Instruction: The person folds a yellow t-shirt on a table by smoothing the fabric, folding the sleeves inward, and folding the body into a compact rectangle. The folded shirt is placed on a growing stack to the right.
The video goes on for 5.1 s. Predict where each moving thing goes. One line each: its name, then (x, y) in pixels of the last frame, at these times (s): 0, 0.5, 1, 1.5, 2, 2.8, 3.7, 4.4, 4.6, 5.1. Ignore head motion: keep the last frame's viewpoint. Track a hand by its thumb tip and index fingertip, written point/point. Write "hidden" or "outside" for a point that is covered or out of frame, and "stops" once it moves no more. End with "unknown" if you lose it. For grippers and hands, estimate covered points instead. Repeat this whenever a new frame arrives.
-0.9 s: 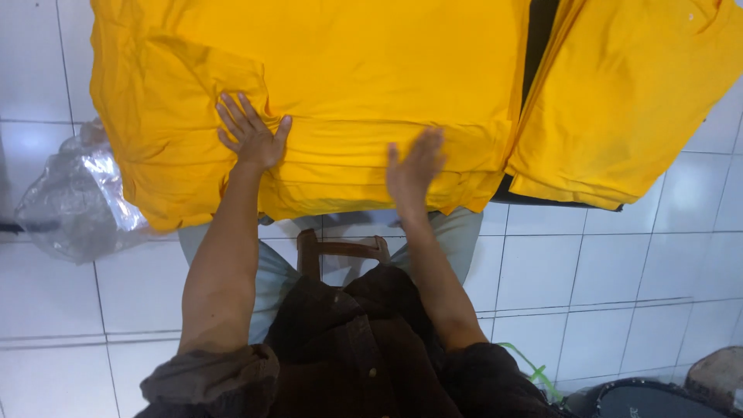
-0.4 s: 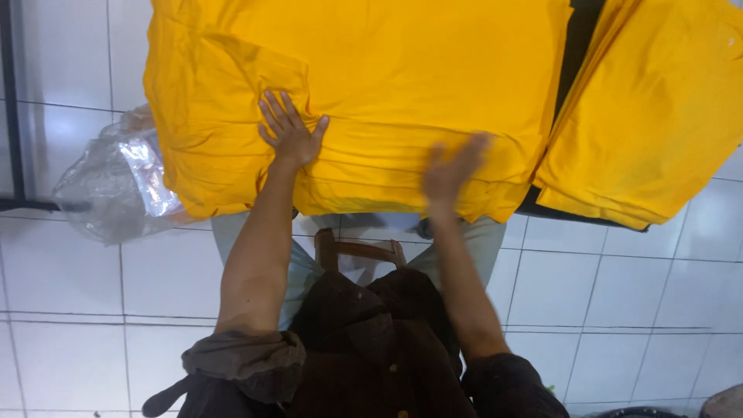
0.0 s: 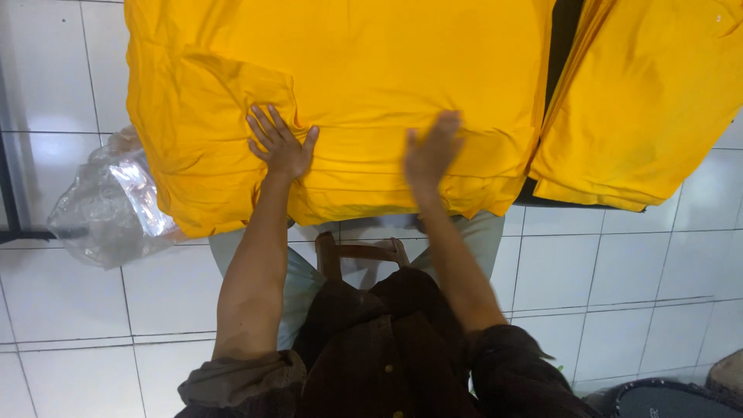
yellow t-shirt: (348, 72) (348, 72) (348, 72) (350, 57) (322, 60) (302, 62) (345, 62) (345, 62) (345, 62) (354, 67)
left hand: (316, 126)/(270, 107) (314, 126)/(269, 105) (191, 159)/(154, 140) (183, 159)/(175, 161) (180, 165)/(173, 163) (168, 158)/(163, 166) (278, 136)/(242, 112) (273, 130)/(235, 111) (279, 147)/(237, 110) (283, 144)/(285, 119)
right hand: (412, 132)/(446, 113) (448, 123)/(483, 107) (214, 141)/(192, 109) (275, 68)/(292, 52) (226, 49)/(212, 34) (223, 120)/(213, 94) (450, 138)/(475, 114) (492, 151)/(527, 137) (444, 174)/(457, 132) (466, 148)/(459, 123)

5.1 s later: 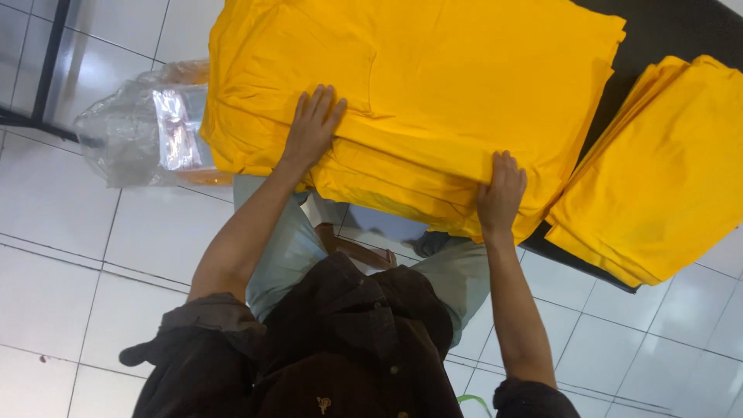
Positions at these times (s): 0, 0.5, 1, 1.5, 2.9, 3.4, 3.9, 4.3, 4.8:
yellow t-shirt: (412, 81) (418, 76) (405, 94) (403, 97) (409, 85) (406, 82) (408, 93) (399, 104) (396, 103)
left hand: (333, 123)/(345, 101) (315, 113)/(318, 82) (274, 132)/(294, 106) (327, 138)/(325, 106) unknown
right hand: (494, 179)/(496, 155) (543, 201)/(536, 178) (525, 218)/(513, 193) (471, 195)/(489, 164) (590, 5)/outside (571, 59)/(586, 39) (595, 112)/(602, 101) (576, 141)/(578, 128) (577, 109)/(587, 117)

